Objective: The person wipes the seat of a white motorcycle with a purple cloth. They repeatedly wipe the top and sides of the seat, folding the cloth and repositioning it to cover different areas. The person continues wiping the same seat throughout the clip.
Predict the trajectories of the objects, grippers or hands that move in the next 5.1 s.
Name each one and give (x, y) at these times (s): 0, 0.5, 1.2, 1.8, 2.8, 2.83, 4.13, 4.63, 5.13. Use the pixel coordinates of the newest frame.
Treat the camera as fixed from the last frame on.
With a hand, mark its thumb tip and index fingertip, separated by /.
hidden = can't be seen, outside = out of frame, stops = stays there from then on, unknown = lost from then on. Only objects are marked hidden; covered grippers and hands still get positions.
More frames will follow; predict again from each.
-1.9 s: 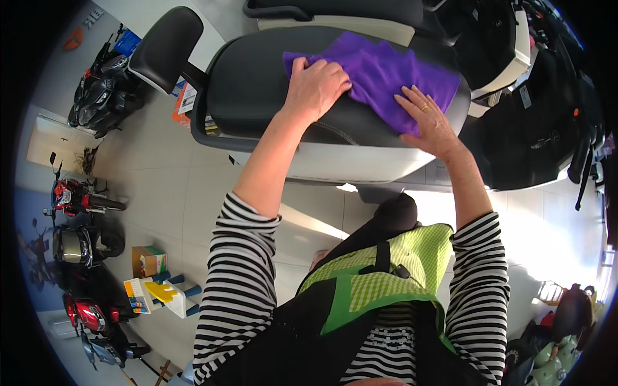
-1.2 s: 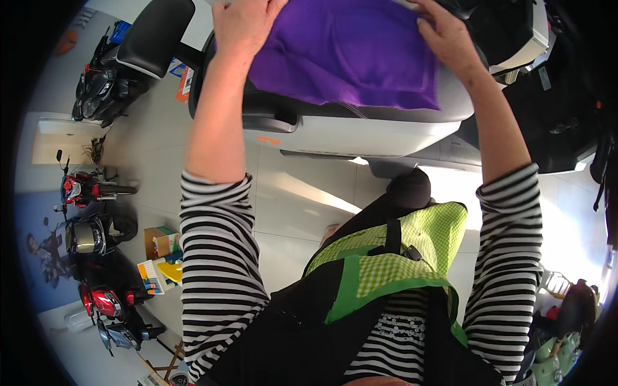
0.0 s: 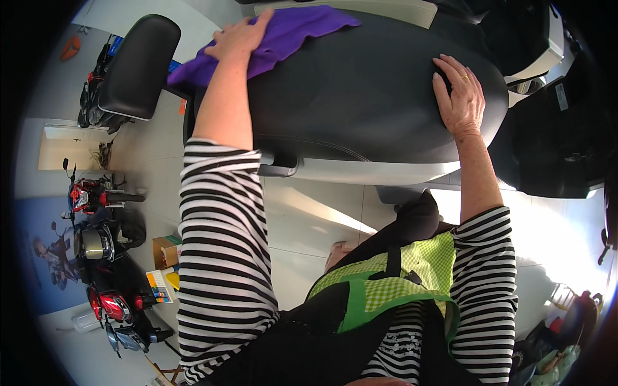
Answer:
purple cloth: (270, 41) (388, 44) (224, 78) (221, 96) (261, 47) (260, 45) (266, 113) (189, 121) (202, 135)
left hand: (269, 14)/(246, 18) (395, 36)/(396, 24) (205, 74)/(195, 78) (222, 106)/(201, 109) (254, 38)/(248, 28) (254, 35)/(246, 26) (258, 132)/(239, 123) (176, 109)/(180, 112) (204, 113)/(203, 115)

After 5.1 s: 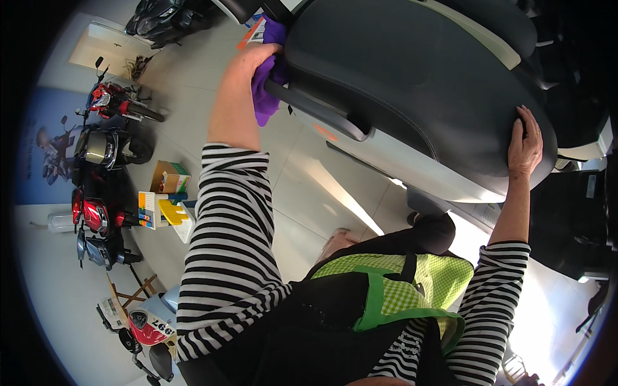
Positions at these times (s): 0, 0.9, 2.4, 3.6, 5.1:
purple cloth: (268, 71) (280, 98) (287, 84) (354, 30) (472, 24)
left hand: (281, 51)/(277, 54) (248, 90)/(263, 68) (317, 86)/(301, 93) (361, 27)/(351, 22) (472, 19)/(462, 11)
right hand: (520, 119)/(519, 108) (520, 120)/(519, 108) (517, 117)/(517, 105) (441, 262)/(444, 250) (466, 274)/(464, 254)

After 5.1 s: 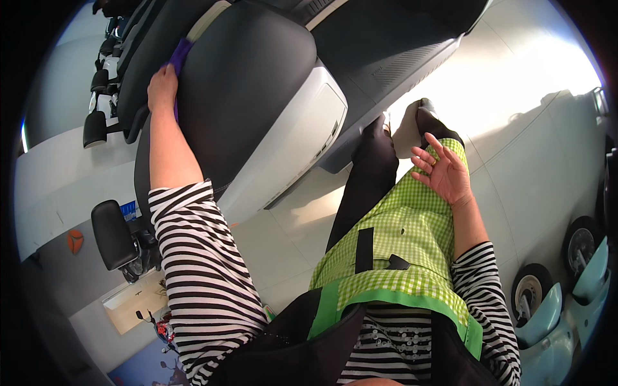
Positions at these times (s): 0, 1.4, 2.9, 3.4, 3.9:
purple cloth: (178, 60) (267, 124) (188, 102) (188, 104) (198, 108)
left hand: (169, 65)/(168, 66) (272, 134)/(274, 123) (170, 162)/(155, 152) (182, 141)/(160, 138) (157, 208)/(148, 206)
right hand: (446, 147)/(426, 135) (448, 146)/(428, 133) (435, 133)/(416, 124) (369, 107)/(359, 84) (193, 140)/(183, 96)

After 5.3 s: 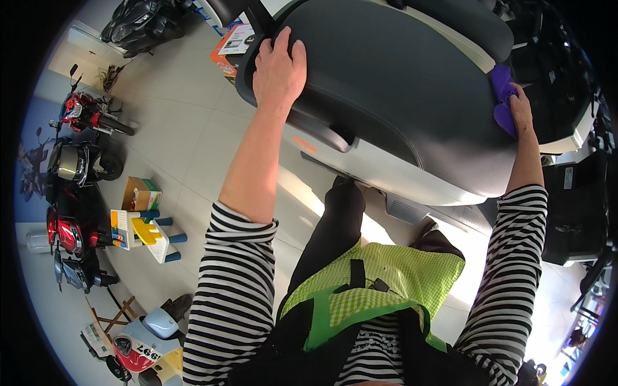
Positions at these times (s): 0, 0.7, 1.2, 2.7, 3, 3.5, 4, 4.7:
purple cloth: (504, 96) (504, 94) (491, 92) (507, 135) (493, 97) (351, 16) (366, 17) (512, 112)
right hand: (514, 97)/(509, 81) (513, 94)/(513, 78) (494, 86)/(496, 72) (512, 129)/(521, 118) (487, 78)/(495, 75) (327, 3)/outside (364, 3)/outside (515, 108)/(523, 101)

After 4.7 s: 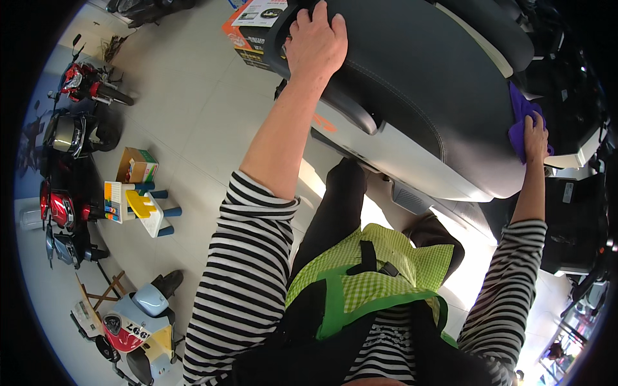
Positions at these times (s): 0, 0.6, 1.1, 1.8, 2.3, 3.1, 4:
purple cloth: (523, 118) (390, 70) (511, 128) (421, 104) (464, 156) (389, 161) (460, 180)
left hand: (336, 18)/(319, 5) (339, 13)/(319, 1) (333, 10)/outside (327, 11)/outside (318, 9)/outside stops
right hand: (527, 114)/(535, 110) (376, 57)/(384, 25) (513, 122)/(523, 110) (392, 150)/(384, 130) (429, 173)/(444, 163) (391, 158)/(407, 169) (461, 177)/(477, 184)

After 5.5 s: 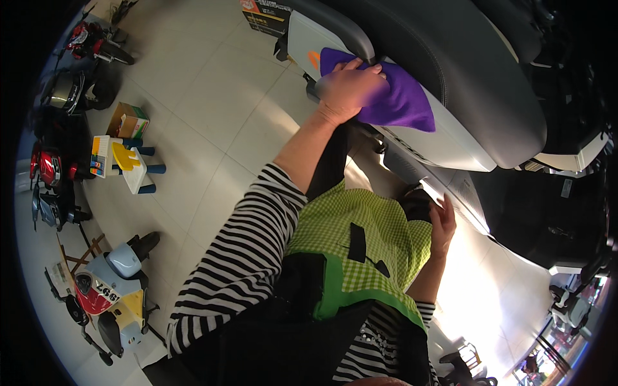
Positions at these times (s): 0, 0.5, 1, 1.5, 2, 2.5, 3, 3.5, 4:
purple cloth: (386, 92) (289, 36) (362, 123) (350, 92) (400, 130) (463, 139) (424, 144) (428, 125) (465, 77)
left hand: (372, 88)/(380, 76) (297, 27)/(286, 18) (363, 98)/(362, 90) (389, 104)/(383, 96) (406, 147)/(418, 151) (464, 155)/(469, 150) (416, 148)/(422, 145) (424, 137)/(428, 138) (465, 73)/(474, 65)
right hand: (433, 210)/(444, 195) (426, 232)/(429, 223) (424, 231)/(428, 223) stops

